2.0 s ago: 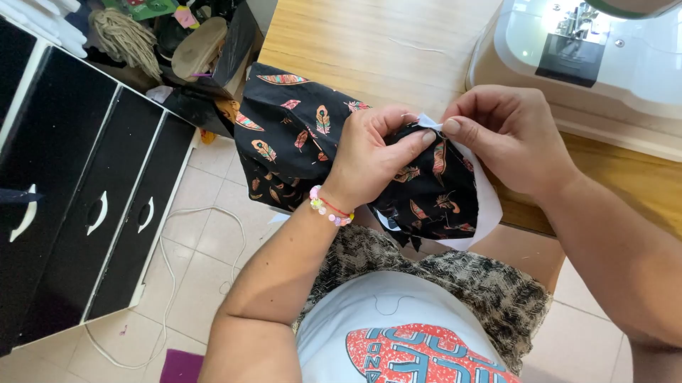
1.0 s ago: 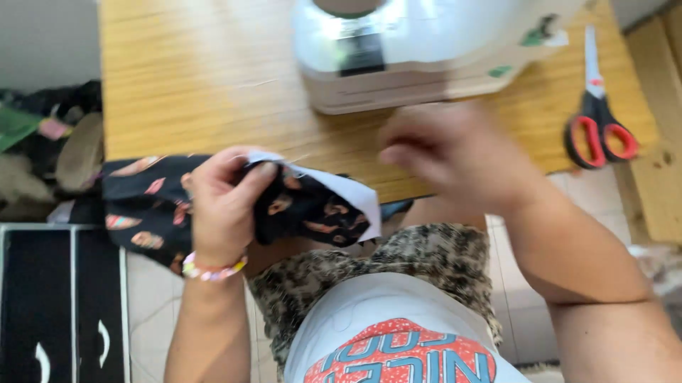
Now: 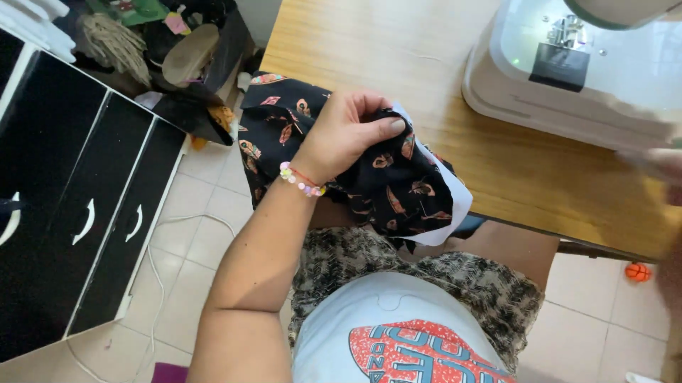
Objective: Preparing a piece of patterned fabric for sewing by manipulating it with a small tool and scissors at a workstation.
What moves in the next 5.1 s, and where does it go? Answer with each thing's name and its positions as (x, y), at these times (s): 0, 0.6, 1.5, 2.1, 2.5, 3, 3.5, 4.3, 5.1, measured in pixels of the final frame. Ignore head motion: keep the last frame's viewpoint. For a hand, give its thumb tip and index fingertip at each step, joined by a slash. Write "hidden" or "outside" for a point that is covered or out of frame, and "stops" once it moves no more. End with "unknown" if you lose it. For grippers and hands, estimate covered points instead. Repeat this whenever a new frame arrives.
black feather-print fabric with white edging: (368, 179) (366, 182) (373, 181) (373, 181) (374, 181) (374, 181) (376, 183) stops
red and black handled scissors: (666, 154) (548, 141) (552, 149) (553, 151) (549, 150) (549, 152) (545, 155) (476, 135) (477, 133)
right hand: (634, 200)/(616, 154) (443, 122)/(442, 129) (432, 124)/(442, 132) (435, 121)/(441, 125) (431, 124)/(441, 135) (434, 124)/(446, 140) (443, 128)/(433, 126) (422, 129)/(430, 130) (430, 130)/(435, 131)

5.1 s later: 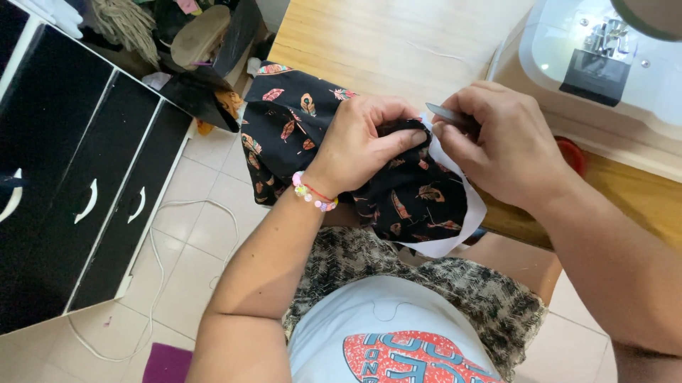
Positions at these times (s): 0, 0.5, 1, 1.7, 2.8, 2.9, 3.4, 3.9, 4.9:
red and black handled scissors: (496, 132) (496, 132) (515, 125) (584, 156) (584, 161) (584, 161) (581, 161) (580, 165) (500, 131)
left hand: (426, 134)/(430, 129) (427, 132)/(420, 133) (424, 127)/(412, 134) (422, 126)/(412, 132) (422, 128)/(414, 135) (422, 128)/(413, 135) (421, 128)/(411, 134) (423, 129)/(414, 135) (430, 135)/(426, 135)
right hand: (442, 125)/(447, 126) (435, 122)/(453, 110) (464, 107)/(461, 67) (448, 122)/(460, 132) (441, 124)/(466, 140) (441, 124)/(466, 140) (436, 122)/(463, 139) (443, 118)/(459, 133) (444, 122)/(453, 128)

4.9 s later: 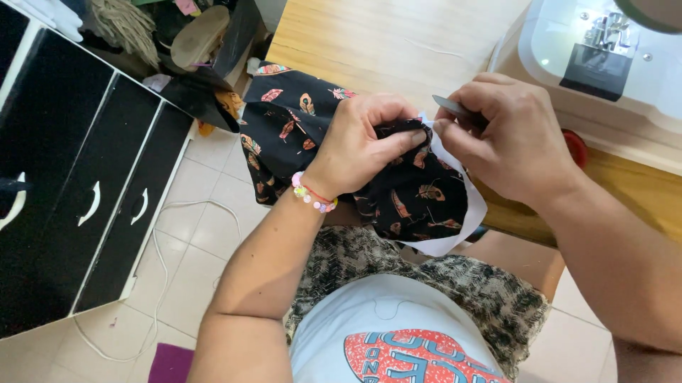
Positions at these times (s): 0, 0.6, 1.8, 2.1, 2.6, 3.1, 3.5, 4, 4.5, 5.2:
red and black handled scissors: (499, 128) (498, 131) (596, 149) (594, 149) (590, 152) (594, 154) (503, 138) (499, 132) (500, 131) (552, 139)
right hand: (442, 119)/(451, 125) (439, 123)/(446, 125) (457, 120)/(458, 127) (451, 124)/(456, 129) (449, 126)/(457, 135) (459, 127)/(462, 125) (437, 129)/(436, 122) (445, 130)/(447, 135) (441, 125)/(453, 128) (459, 116)/(448, 97)

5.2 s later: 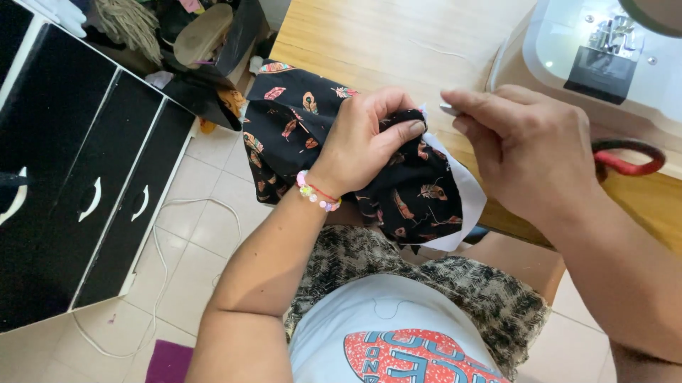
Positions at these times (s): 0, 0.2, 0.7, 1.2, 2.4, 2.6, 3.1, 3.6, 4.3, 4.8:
red and black handled scissors: (554, 140) (599, 151) (594, 152) (589, 155) (503, 136) (503, 134) (503, 134) (509, 123) (592, 148) (587, 155)
left hand: (423, 126)/(415, 130) (422, 127)/(417, 128) (425, 130)/(418, 131) (425, 130)/(414, 131) (429, 130)/(428, 123) (432, 132)/(426, 130) (428, 132)/(430, 135) (430, 131)/(416, 133) (420, 123)/(413, 125) (421, 125)/(413, 126)
right hand: (461, 116)/(450, 97) (457, 125)/(456, 128) (450, 127)/(457, 132) (450, 128)/(459, 136) (441, 126)/(448, 122) (445, 122)/(451, 125) (444, 118)/(450, 122) (433, 121)/(468, 106) (452, 119)/(453, 125) (449, 122)/(455, 128)

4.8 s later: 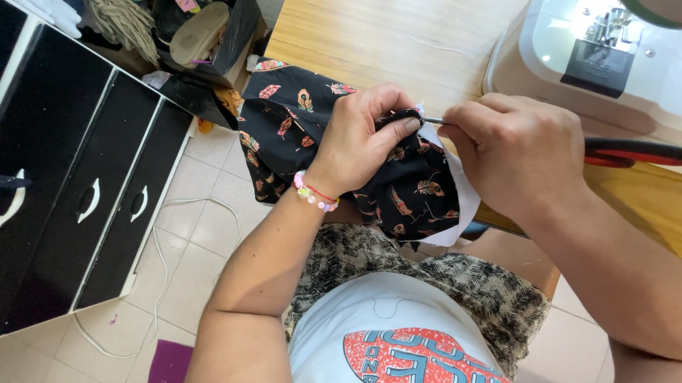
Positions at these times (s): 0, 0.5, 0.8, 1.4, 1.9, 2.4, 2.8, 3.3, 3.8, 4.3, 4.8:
red and black handled scissors: (586, 149) (588, 152) (586, 152) (584, 155) (578, 158) (574, 159) (518, 133) (507, 128) stops
left hand: (419, 121)/(411, 122) (419, 121)/(413, 122) (419, 121)/(412, 122) (419, 123)/(412, 123) (420, 126)/(415, 125) (420, 126)/(417, 125) (423, 123)/(420, 121) (426, 127)/(420, 127) (427, 128)/(427, 128) (432, 125)/(427, 125) (427, 118)/(424, 126)
right hand: (447, 118)/(453, 124) (445, 119)/(454, 125) (445, 119)/(454, 126) (444, 121)/(454, 129) (443, 122)/(456, 133) (458, 129)/(451, 133) (443, 123)/(440, 99) (440, 119)/(448, 125) (440, 119)/(452, 123) (439, 120)/(440, 112) (442, 118)/(446, 125)

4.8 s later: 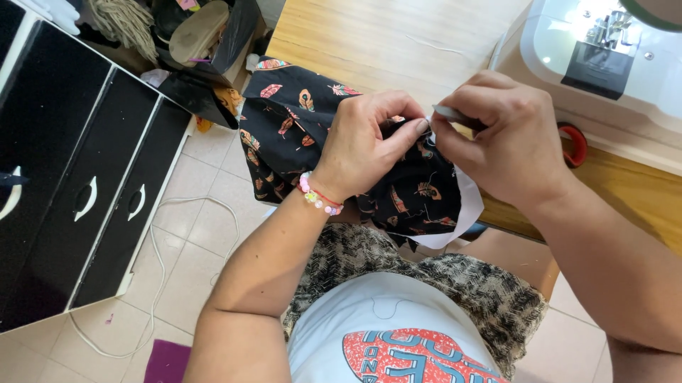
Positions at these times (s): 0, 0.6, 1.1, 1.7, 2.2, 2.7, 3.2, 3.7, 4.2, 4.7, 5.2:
red and black handled scissors: (501, 129) (499, 129) (499, 128) (497, 122) (504, 114) (591, 138) (584, 148) (582, 149) (579, 152) (506, 127) (501, 122)
right hand: (441, 118)/(446, 125) (436, 119)/(439, 114) (435, 116)/(438, 113) (441, 117)/(444, 119) (448, 106)/(450, 93) (456, 113)/(454, 118) (448, 116)/(461, 122) (444, 117)/(460, 124) (448, 116)/(467, 132) (441, 113)/(443, 111) (452, 120)/(456, 122)

